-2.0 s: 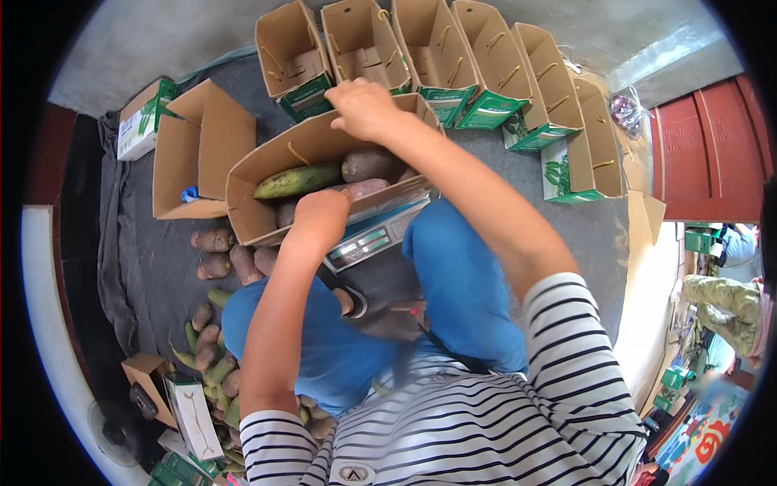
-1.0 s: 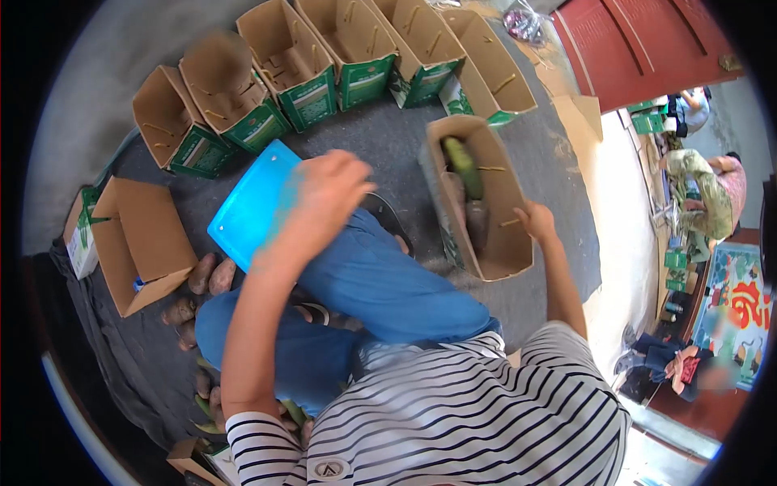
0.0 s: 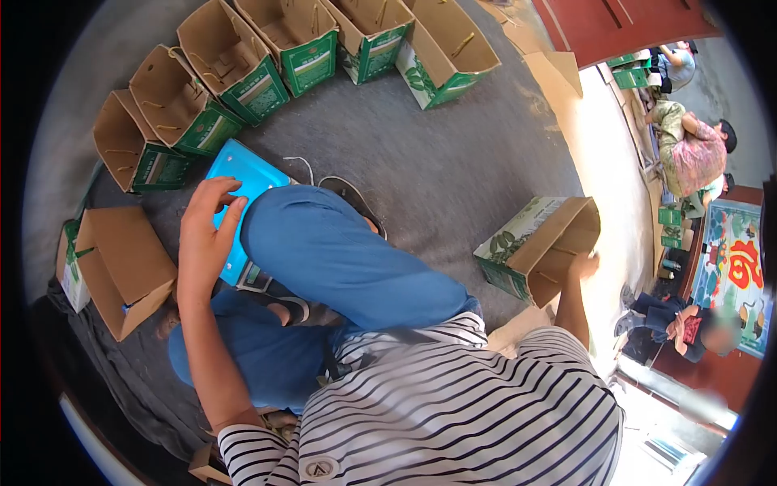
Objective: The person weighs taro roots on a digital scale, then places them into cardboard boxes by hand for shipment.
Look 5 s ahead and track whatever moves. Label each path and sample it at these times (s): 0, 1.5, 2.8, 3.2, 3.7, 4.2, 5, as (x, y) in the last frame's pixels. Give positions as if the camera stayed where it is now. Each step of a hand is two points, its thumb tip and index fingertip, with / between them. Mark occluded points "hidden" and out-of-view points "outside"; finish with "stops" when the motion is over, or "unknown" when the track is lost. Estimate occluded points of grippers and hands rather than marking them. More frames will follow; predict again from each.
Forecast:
green and white cardboard box: (540, 249) (478, 285) stops
green and white cardboard box: (446, 55) (423, 138) (183, 221) (176, 239) (188, 226) stops
long brown root: hidden hidden outside outside (313, 468) (335, 449) (160, 369)
left hand: (240, 202)/(235, 183) (235, 244)/(232, 232) (172, 247)/(161, 248) (116, 390)/(103, 388) (310, 456)/(309, 467) (338, 439)/(341, 453) (173, 370)/(159, 369)
right hand: (589, 251)/(596, 252) (448, 146)/(446, 135) (203, 237)/(199, 229) (211, 235)/(206, 229) (208, 236)/(203, 232) (208, 238)/(204, 231) (214, 230)/(211, 224)

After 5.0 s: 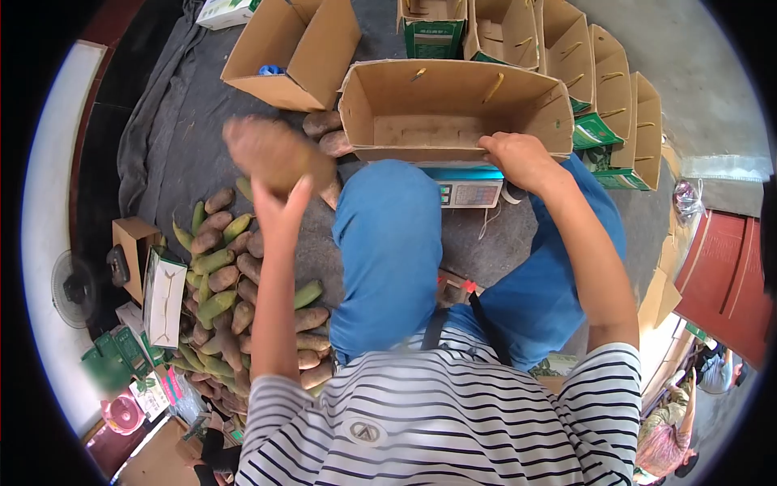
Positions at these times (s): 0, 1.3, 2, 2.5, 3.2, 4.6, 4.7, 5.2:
green and white cardboard box: (454, 113) (434, 114) (417, 115) (422, 111) (463, 120) (413, 117) (413, 115) (446, 109)
long brown root: (277, 154) (431, 122) stops
pinkish brown root: (264, 324) (264, 324) (264, 325) (274, 312) (271, 306) hidden hidden (437, 139)
dark brown root: hidden (226, 337) (226, 337) (226, 337) (226, 337) (238, 333) (238, 333) (247, 327)
left hand: (307, 178)/(277, 153) (326, 316)/(319, 309) (280, 324)/(275, 313) (292, 317)/(286, 309) (292, 310)/(280, 298) (250, 328)/(248, 349) (248, 324)/(253, 341) (244, 320)/(256, 320)
right hand: (490, 156)/(489, 148) (485, 157)/(483, 150) (480, 157)/(475, 149) (483, 157)/(475, 148) (492, 160)/(490, 155) (480, 159)/(473, 149) (481, 158)/(474, 150) (484, 158)/(481, 149)

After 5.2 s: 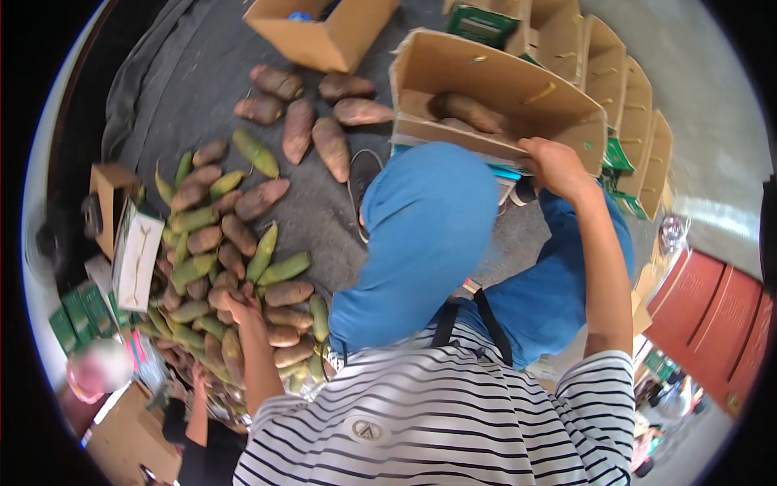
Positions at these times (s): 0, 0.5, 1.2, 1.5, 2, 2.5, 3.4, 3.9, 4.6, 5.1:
green and white cardboard box: (498, 103) (508, 110) (493, 113) (480, 107) (469, 99) (477, 100) (505, 110) (477, 103) (501, 104) (514, 114)
dark brown root: (226, 298) (469, 84) hidden hidden hidden hidden hidden hidden hidden hidden
long green root: (284, 269) (284, 269) (284, 269) (284, 269) (284, 268) (292, 265) (487, 126) stops
oval brown root: (288, 293) (288, 293) (288, 293) (288, 293) (288, 293) (288, 293) (288, 293) (288, 293) (295, 264) (295, 160)
left hand: (223, 290)/(236, 290) (417, 90)/(426, 99) (343, 294)/(333, 290) (302, 298)/(290, 292) (300, 276)/(291, 250) (306, 267)/(303, 246) (399, 147)/(380, 112) (324, 299)/(322, 294) (303, 269)/(288, 252) (314, 171)/(273, 148)

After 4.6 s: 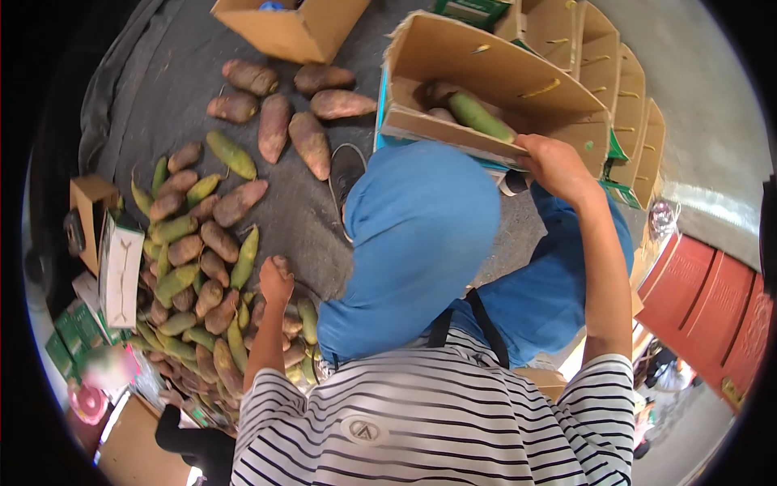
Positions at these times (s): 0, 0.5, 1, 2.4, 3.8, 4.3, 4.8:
green and white cardboard box: (495, 95) (509, 106) (511, 103) (457, 95) (512, 110) (528, 118) (519, 120)
oval brown root: (279, 267) (272, 162) (433, 92) stops
greenish brown root: (209, 298) hidden hidden (202, 307) (529, 114) (524, 112) (513, 110)
left hand: (288, 274)/(271, 257) (290, 178)/(244, 154) (455, 91)/(457, 42) (221, 300)/(196, 291) (483, 111)/(461, 51) (357, 144)/(352, 124) (326, 194)/(327, 173)
right hand: (523, 159)/(518, 147) (524, 160)/(525, 155) (526, 159)/(526, 154) (516, 159)/(512, 144) (527, 164)/(525, 156) (542, 148)/(552, 137) (539, 163)/(547, 152)

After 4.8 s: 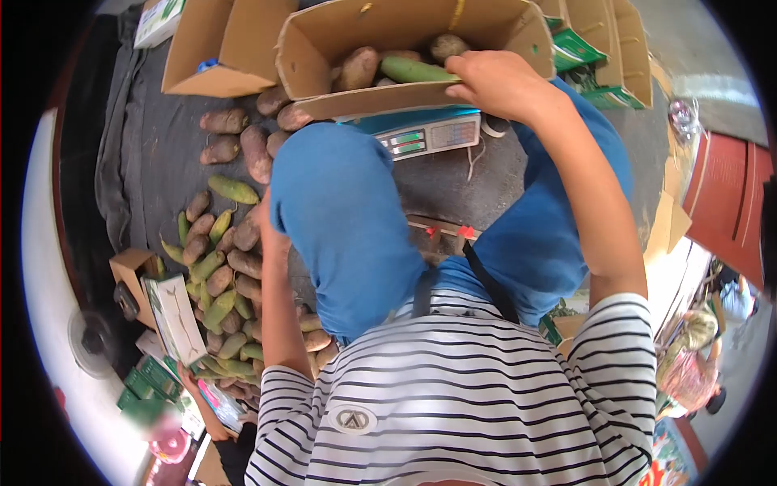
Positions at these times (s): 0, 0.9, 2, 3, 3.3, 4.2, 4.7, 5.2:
green and white cardboard box: (413, 58) (358, 58) (331, 68) (412, 41) (454, 47) (515, 60) (500, 62) (506, 64)
large purple root: (249, 228) (249, 228) (257, 236) (312, 59) (437, 47) stops
left hand: (292, 196)/(289, 178) (307, 180)/(294, 185) (285, 227)/(277, 222) (220, 108)/(206, 88) (342, 80)/outside (446, 111)/(448, 70) (446, 114)/(442, 83) (445, 112)/(443, 83)
right hand: (456, 89)/(464, 74) (447, 93)/(443, 80) (435, 98)/(430, 83) (453, 102)/(456, 87) (456, 100)/(458, 98) (491, 57)/(490, 32) (638, 173)/(653, 160) (598, 332)/(596, 342)

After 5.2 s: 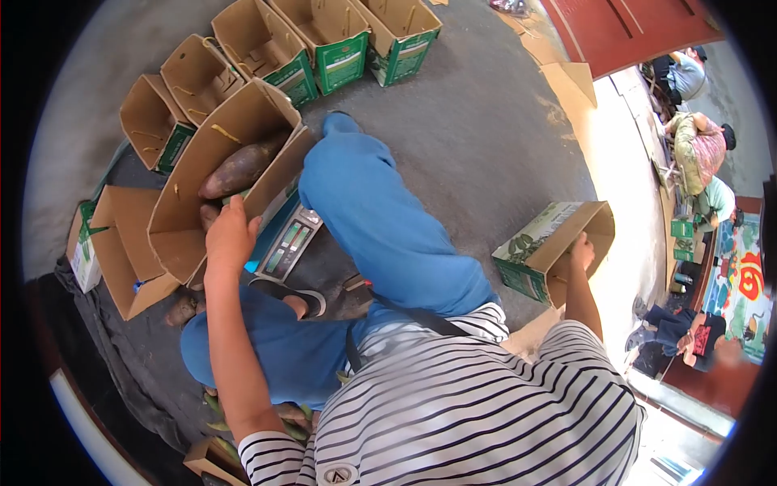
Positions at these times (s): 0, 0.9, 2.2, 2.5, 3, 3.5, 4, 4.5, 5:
green and white cardboard box: (552, 252) (555, 262) (554, 231) stops
green and white cardboard box: (231, 176) (237, 178) (194, 190) (227, 158) (512, 165) (561, 197) (566, 177) stops
green and white cardboard box: (399, 36) (399, 36) (399, 36) (399, 36) (399, 36) (399, 36) (399, 4) (404, 31) (439, 106)
left hand: (255, 221)/(239, 205) (246, 212)/(238, 207) (233, 216)/(237, 207) (265, 187)/(270, 186) (404, 167)/(411, 148) (266, 170)/(263, 160) (271, 187)/(264, 173) (267, 192)/(260, 177) (264, 211)/(255, 193)
right hand: (578, 234)/(587, 240) (571, 289)/(573, 294) (214, 143)/(212, 139) (289, 105)/(290, 95) (546, 193)/(550, 196) (595, 207)/(602, 201) (396, 60)/(393, 50) (445, 108)/(455, 113) (432, 165)/(441, 157)

